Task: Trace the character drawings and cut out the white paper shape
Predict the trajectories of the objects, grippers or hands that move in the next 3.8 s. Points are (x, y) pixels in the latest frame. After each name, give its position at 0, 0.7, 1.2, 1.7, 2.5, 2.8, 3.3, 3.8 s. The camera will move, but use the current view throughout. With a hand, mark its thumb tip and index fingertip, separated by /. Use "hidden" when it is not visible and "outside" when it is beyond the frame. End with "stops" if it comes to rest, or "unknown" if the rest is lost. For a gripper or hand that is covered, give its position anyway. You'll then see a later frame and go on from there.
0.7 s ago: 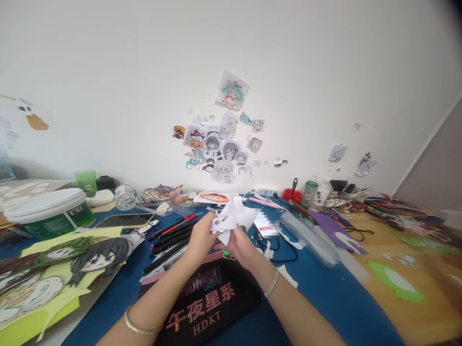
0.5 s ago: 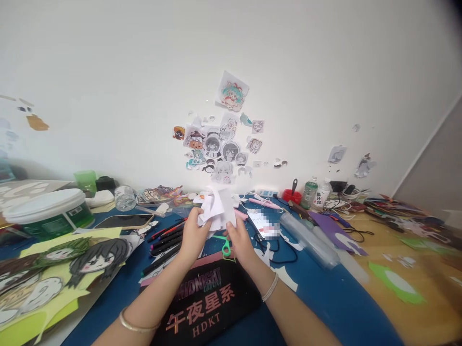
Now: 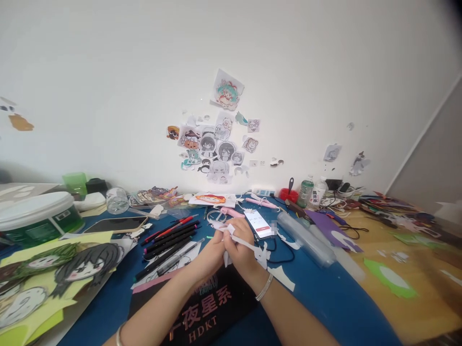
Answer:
white paper scraps: (230, 236) (217, 242) (211, 246) (217, 259) (217, 247) (218, 247) (220, 245) hidden
left hand: (235, 237)/(235, 225) (212, 222)/(227, 222) (216, 218)/(220, 226) unknown
right hand: (226, 231)/(218, 230) (218, 231)/(206, 218) (215, 242)/(213, 217) (222, 249)/(212, 243) (219, 241)/(215, 242) (220, 246)/(208, 237) (215, 242)/(224, 218) (213, 241)/(215, 230)

